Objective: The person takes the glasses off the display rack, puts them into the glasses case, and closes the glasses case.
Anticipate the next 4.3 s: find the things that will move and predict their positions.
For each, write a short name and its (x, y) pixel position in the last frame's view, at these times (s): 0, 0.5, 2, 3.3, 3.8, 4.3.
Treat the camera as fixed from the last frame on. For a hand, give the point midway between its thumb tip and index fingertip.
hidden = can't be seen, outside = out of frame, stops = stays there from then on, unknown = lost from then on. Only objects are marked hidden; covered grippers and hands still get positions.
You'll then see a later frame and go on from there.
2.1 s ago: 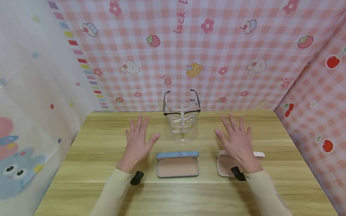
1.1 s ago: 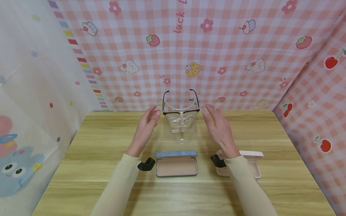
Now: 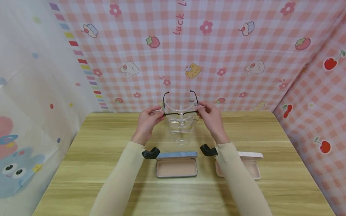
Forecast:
black-framed glasses: (181, 114) (181, 114) (182, 132) stops
left hand: (162, 110) (162, 109) (162, 125) (162, 126) (163, 128) (163, 130)
right hand: (196, 104) (197, 104) (199, 126) (198, 130) stops

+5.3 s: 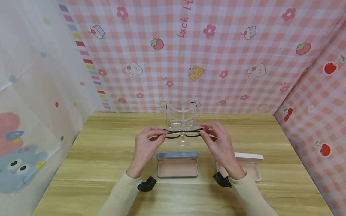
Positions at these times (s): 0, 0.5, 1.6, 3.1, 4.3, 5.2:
black-framed glasses: (183, 133) (182, 135) (179, 150) (178, 163) stops
left hand: (166, 133) (164, 137) (160, 148) (160, 159) (161, 163) (161, 163)
right hand: (198, 128) (197, 133) (194, 147) (194, 161) stops

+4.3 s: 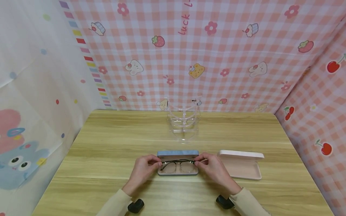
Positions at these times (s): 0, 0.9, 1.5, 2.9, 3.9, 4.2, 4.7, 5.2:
left hand: (161, 161) (161, 161) (156, 158) (161, 150) (161, 153) (162, 155) (162, 158) (162, 159)
right hand: (193, 160) (194, 161) (199, 157) (192, 148) (192, 154) (192, 156) (191, 159) (191, 160)

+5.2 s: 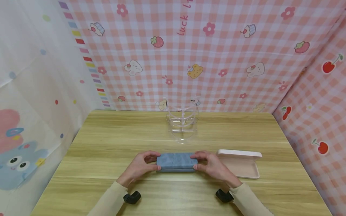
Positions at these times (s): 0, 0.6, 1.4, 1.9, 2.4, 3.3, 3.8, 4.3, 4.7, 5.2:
left hand: (161, 159) (160, 159) (155, 141) (158, 130) (158, 122) (162, 117) (166, 118) stops
right hand: (190, 160) (190, 161) (194, 141) (197, 127) (198, 120) (200, 113) (199, 113) stops

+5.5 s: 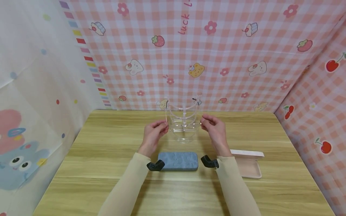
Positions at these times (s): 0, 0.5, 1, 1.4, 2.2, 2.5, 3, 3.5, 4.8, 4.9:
thin gold wire-framed glasses: (184, 125) (185, 131) (185, 137) (184, 140) (186, 146) (185, 147) (185, 145) (185, 142) stops
left hand: (167, 122) (167, 127) (167, 132) (166, 135) (167, 141) (167, 143) (166, 142) (165, 140) (164, 137) (165, 137)
right hand: (200, 117) (200, 123) (200, 128) (200, 131) (201, 136) (202, 137) (202, 139) stops

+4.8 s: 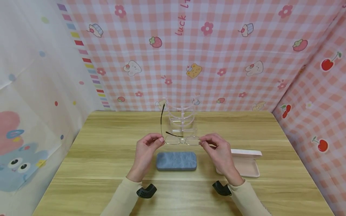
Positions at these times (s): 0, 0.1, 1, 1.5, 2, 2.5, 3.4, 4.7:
thin gold wire-framed glasses: (183, 140) (183, 140) (182, 141) (182, 141) (182, 141) (182, 141) (182, 142) (190, 144)
left hand: (163, 137) (163, 137) (163, 137) (164, 138) (165, 139) (165, 139) (165, 141) (172, 145)
right hand: (199, 140) (199, 140) (198, 140) (198, 140) (198, 141) (198, 141) (199, 141) (207, 142)

